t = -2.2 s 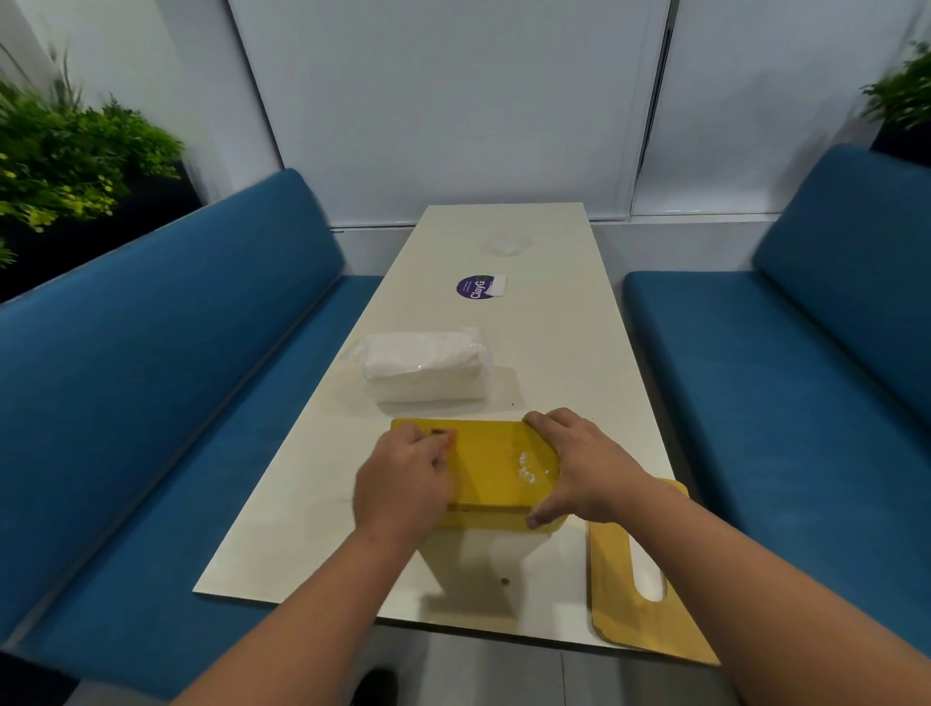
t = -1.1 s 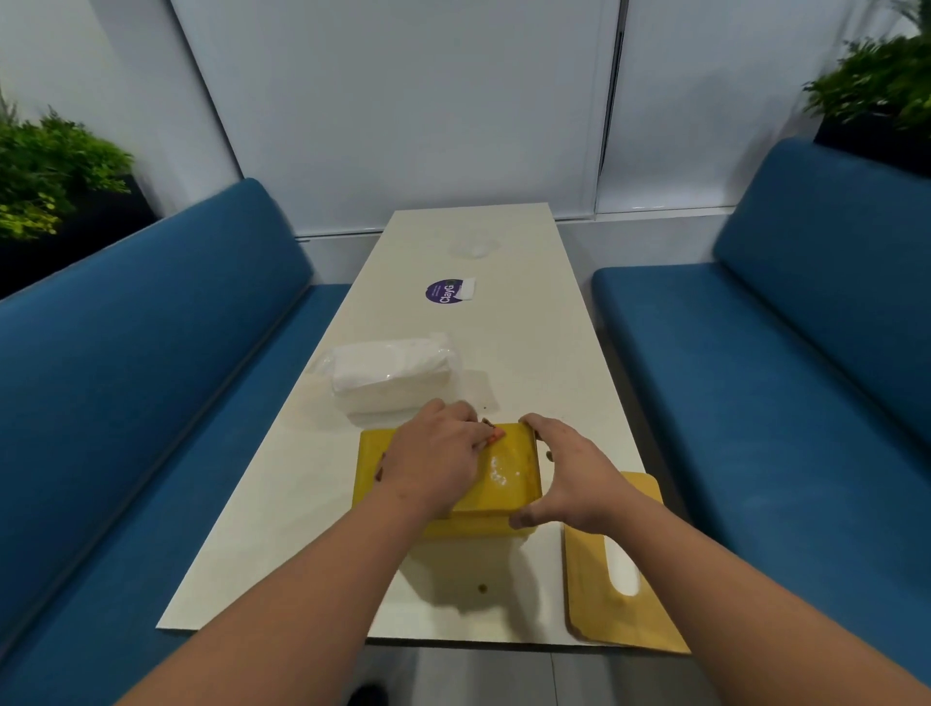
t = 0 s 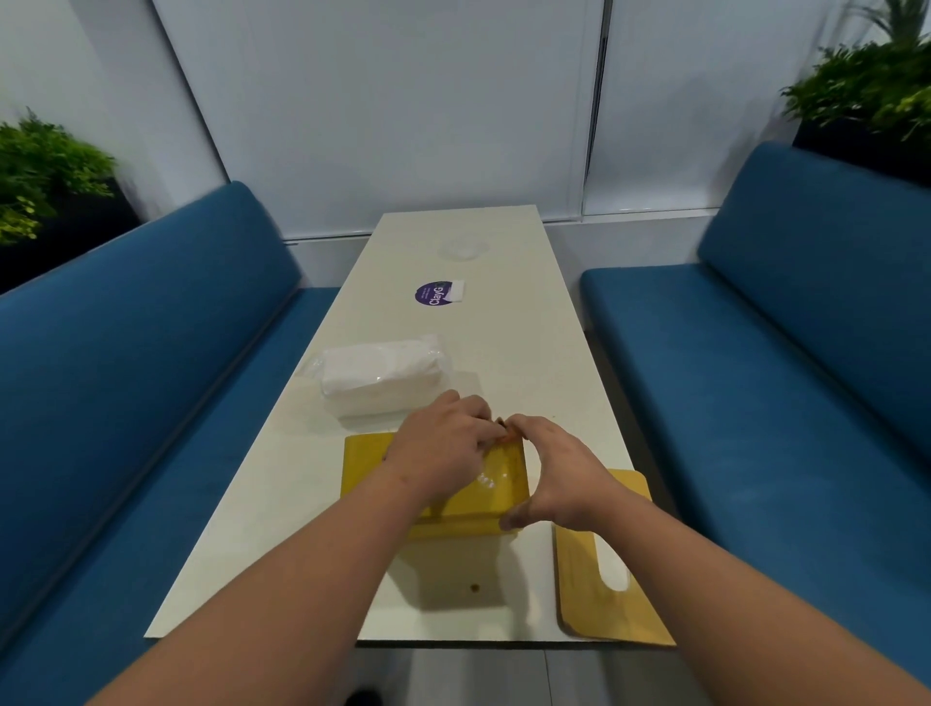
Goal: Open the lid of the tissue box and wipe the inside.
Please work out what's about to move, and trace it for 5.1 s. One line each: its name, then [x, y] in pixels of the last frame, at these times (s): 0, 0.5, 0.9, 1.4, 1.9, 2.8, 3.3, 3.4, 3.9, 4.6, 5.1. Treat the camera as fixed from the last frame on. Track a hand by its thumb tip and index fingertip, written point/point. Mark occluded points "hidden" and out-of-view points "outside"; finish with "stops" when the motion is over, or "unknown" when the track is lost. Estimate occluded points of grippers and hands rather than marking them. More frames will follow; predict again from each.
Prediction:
orange patterned cloth: [502, 425] [482, 448] [451, 449] [460, 475] [445, 465] [515, 467] [502, 442] [506, 449] [502, 493] [461, 472] [432, 464]
left hand: [498, 427]/[513, 422] [475, 450]/[492, 445] [444, 460]/[454, 459] [458, 486]/[461, 478] [441, 465]/[444, 456] [514, 459]/[524, 460] [501, 438]/[514, 434] [506, 444]/[523, 438] [493, 500]/[509, 506] [457, 477]/[461, 471] [429, 477]/[429, 475]

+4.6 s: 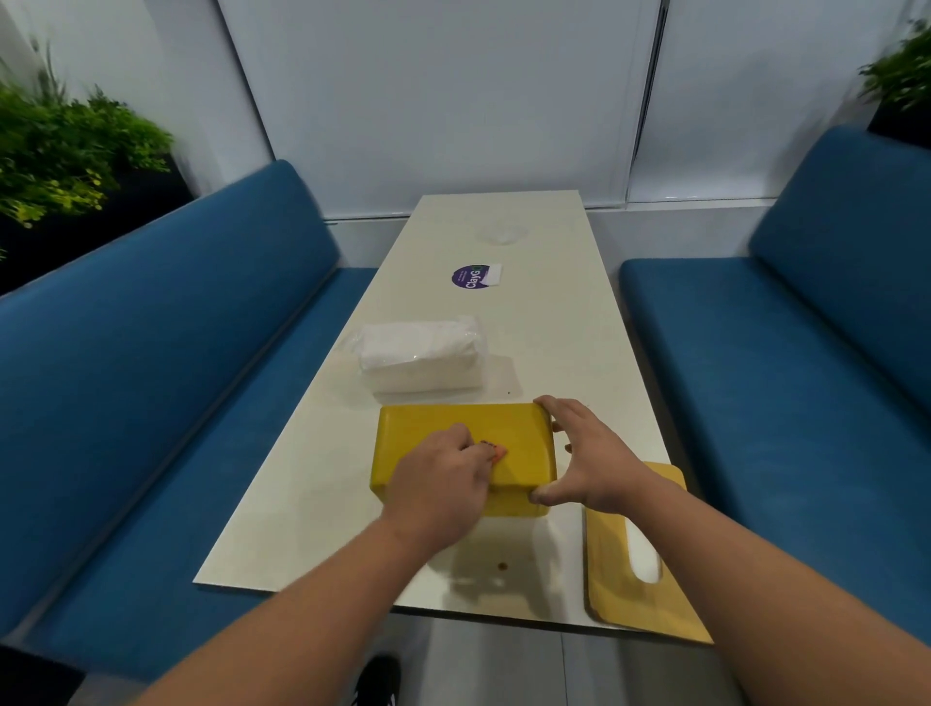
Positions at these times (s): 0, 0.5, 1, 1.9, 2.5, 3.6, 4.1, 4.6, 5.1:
yellow tissue box: [464, 456] [457, 458] [463, 458] [465, 458] [468, 459] [426, 414] [446, 428] [441, 440] [444, 436]
orange patterned cloth: [496, 451] [468, 442] [452, 456] [423, 480] [397, 409] [355, 479] [348, 477] [479, 380] [437, 373]
left hand: [493, 456]/[496, 451] [465, 454]/[464, 452] [469, 435]/[472, 425] [502, 409]/[507, 401] [386, 410]/[393, 412] [339, 391]/[351, 389] [371, 375]/[381, 369] [474, 368]/[490, 365] [431, 367]/[445, 365]
right hand: [526, 496]/[537, 397] [518, 505]/[527, 400] [526, 501]/[536, 397] [530, 504]/[541, 399] [528, 510]/[541, 402] [465, 465]/[472, 347] [473, 475]/[490, 364] [475, 484]/[479, 367] [474, 476]/[488, 364]

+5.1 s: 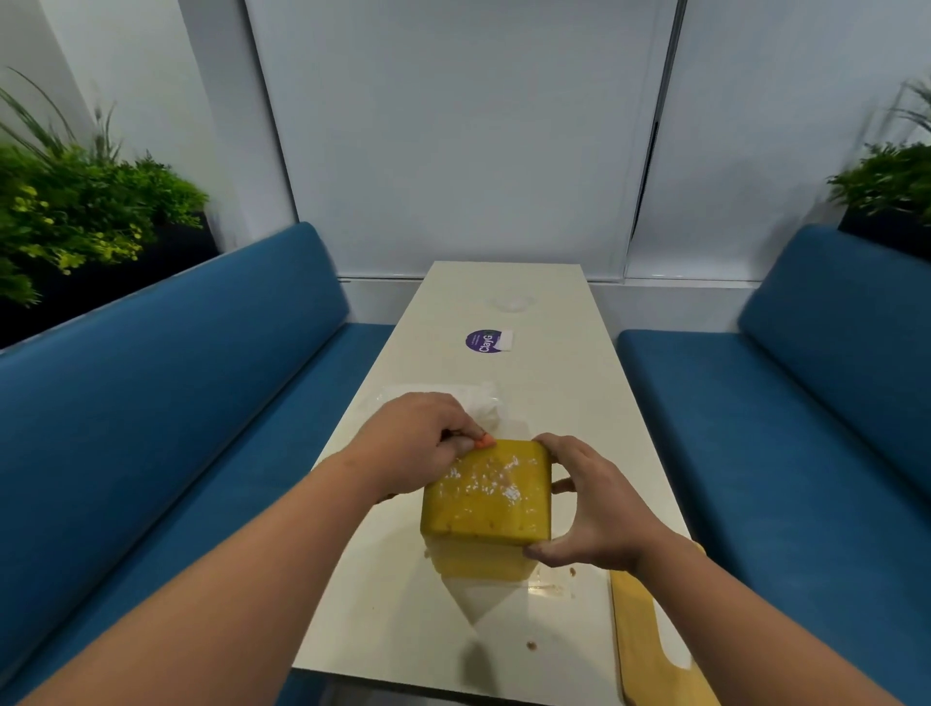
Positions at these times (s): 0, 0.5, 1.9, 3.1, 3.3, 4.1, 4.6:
orange patterned cloth: [482, 441] [473, 445] [441, 460] [427, 506] [437, 532] [450, 523] [449, 514]
left hand: [478, 435]/[489, 434] [462, 442]/[477, 442] [433, 458]/[443, 446] [417, 513]/[428, 502] [428, 552]/[440, 537] [441, 542]/[461, 529] [447, 531]/[455, 521]
right hand: [517, 547]/[527, 434] [515, 556]/[523, 438] [507, 557]/[497, 435] [502, 559]/[492, 437] [501, 556]/[493, 434] [513, 552]/[498, 426] [508, 553]/[495, 431]

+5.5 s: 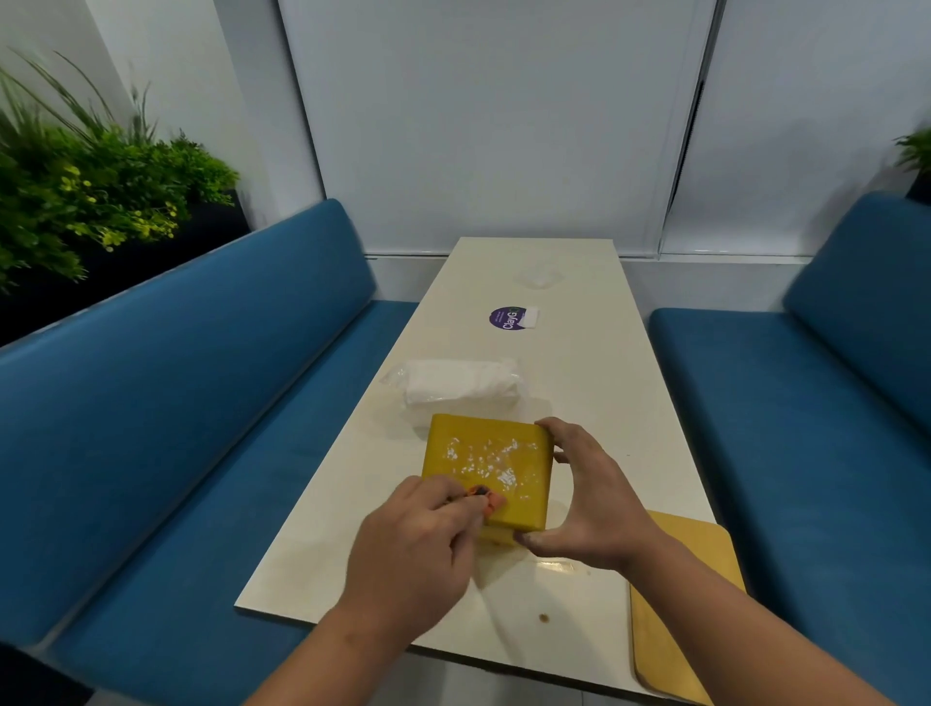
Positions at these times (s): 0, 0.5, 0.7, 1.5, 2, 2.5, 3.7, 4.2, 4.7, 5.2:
orange patterned cloth: [486, 498] [435, 482] [425, 455] [434, 432] [453, 440] [475, 443] [483, 436] [454, 459] [496, 467] [524, 454]
left hand: [482, 517]/[491, 507] [429, 493]/[435, 482] [419, 462]/[424, 446] [431, 428]/[435, 416] [448, 443]/[456, 442] [475, 436]/[486, 436] [480, 438]/[491, 440] [447, 464]/[454, 460] [492, 480]/[496, 480] [511, 467]/[522, 458]
right hand: [512, 536]/[532, 422] [515, 544]/[536, 428] [514, 547]/[537, 423] [537, 431]/[524, 448] [540, 430]/[530, 450] [537, 427]/[527, 447] stops

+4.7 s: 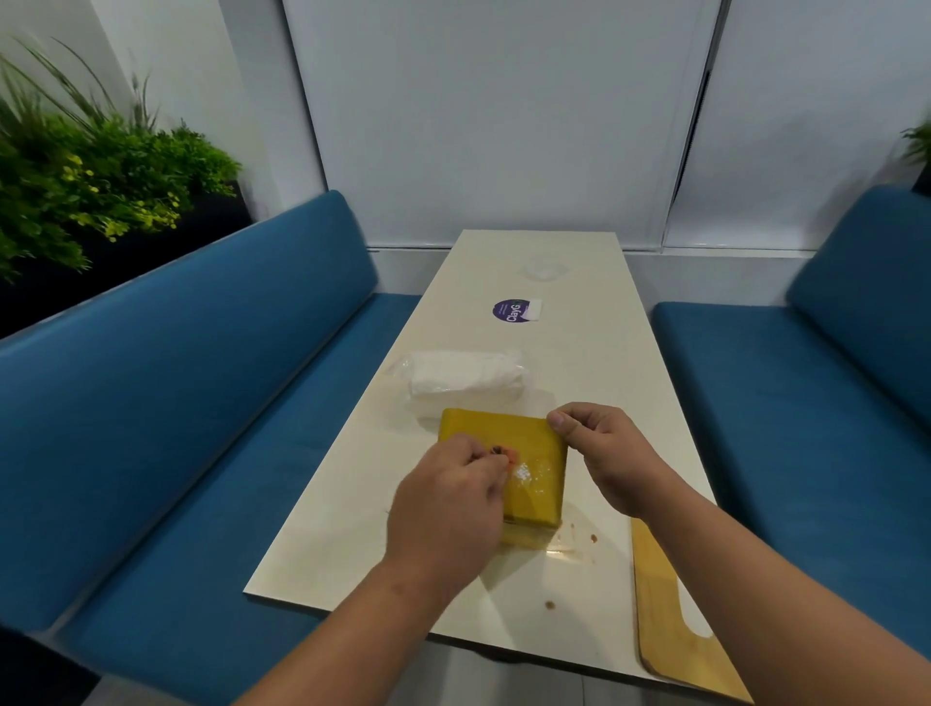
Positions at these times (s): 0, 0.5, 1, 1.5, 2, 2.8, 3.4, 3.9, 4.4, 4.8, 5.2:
orange patterned cloth: [505, 456] [533, 443] [528, 535] [480, 421] [569, 481] [542, 403] [417, 403] [464, 402] [519, 401] [590, 540] [576, 494]
left hand: [501, 468]/[504, 468] [520, 455]/[531, 446] [519, 528]/[537, 532] [475, 422]/[471, 407] [547, 500]/[573, 483] [551, 428]/[543, 405] [412, 416]/[419, 400] [486, 379]/[493, 367] [515, 432]/[528, 417] [564, 591]/[594, 572] [562, 511]/[583, 495]

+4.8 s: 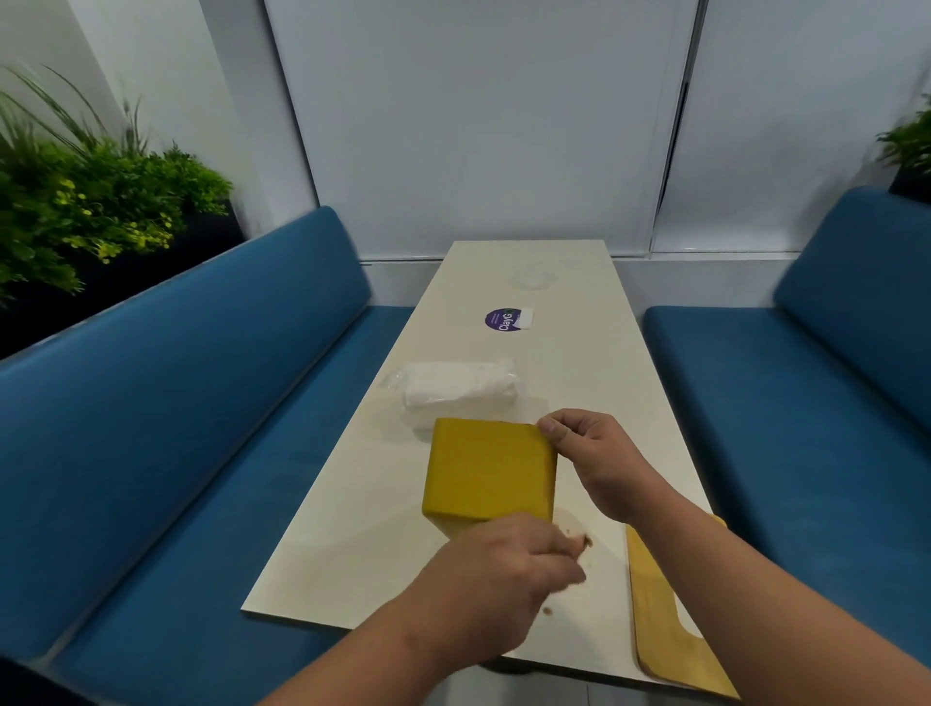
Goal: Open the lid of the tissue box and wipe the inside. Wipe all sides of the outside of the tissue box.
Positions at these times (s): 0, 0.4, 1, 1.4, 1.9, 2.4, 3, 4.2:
yellow tissue box: [490, 479] [488, 475] [499, 491] [495, 486] [492, 486] [499, 486] [492, 487] [490, 557]
orange patterned cloth: [582, 543] [566, 498] [475, 487] [503, 490] [446, 419] [475, 435] [492, 465] [357, 640]
left hand: [558, 595]/[586, 574] [553, 515]/[573, 499] [493, 395]/[506, 388] [527, 403]/[543, 395] [428, 357]/[419, 336] [474, 431]/[449, 369] [509, 477]/[495, 415] [355, 599]/[356, 576]
right hand: [539, 420]/[528, 438] [540, 422]/[531, 446] [539, 427]/[523, 443] [544, 426]/[521, 439] [541, 430]/[528, 443] [542, 426]/[525, 438] [534, 433]/[528, 455] [434, 544]/[474, 561]

